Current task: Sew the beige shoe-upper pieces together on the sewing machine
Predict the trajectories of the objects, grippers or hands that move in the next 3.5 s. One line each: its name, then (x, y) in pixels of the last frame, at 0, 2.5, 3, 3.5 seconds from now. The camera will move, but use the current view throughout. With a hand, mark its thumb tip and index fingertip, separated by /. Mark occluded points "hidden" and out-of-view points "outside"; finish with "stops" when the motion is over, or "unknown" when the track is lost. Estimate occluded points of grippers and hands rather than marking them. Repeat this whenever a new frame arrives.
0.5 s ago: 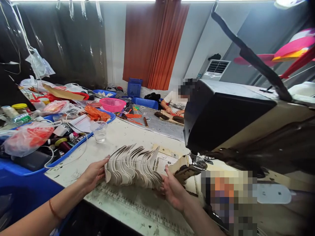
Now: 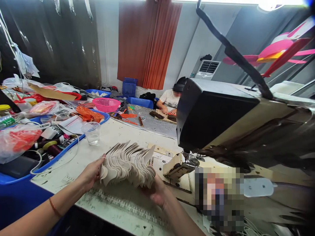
large stack of beige shoe-upper pieces: (128, 167) hidden (94, 164) (72, 165)
left hand: (108, 155)/(109, 159) (15, 222)/(16, 219) (96, 183)/(93, 167) (43, 171)/(42, 162)

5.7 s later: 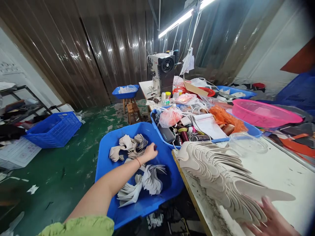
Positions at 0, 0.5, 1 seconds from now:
stack of off-white shoe-upper pieces: (153, 179) (158, 192) outside
left hand: (163, 150)/(161, 147) (161, 178)/(156, 164) outside/(185, 235)

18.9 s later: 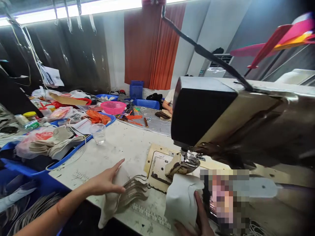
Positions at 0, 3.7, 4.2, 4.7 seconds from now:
stack of off-white shoe-upper pieces: (123, 193) (132, 183) stops
flat beige shoe-upper piece: hidden (147, 189) (177, 211) (187, 214)
left hand: (124, 189)/(123, 158) (145, 185)/(148, 183) (174, 206)/(177, 200) (191, 211)/(193, 207)

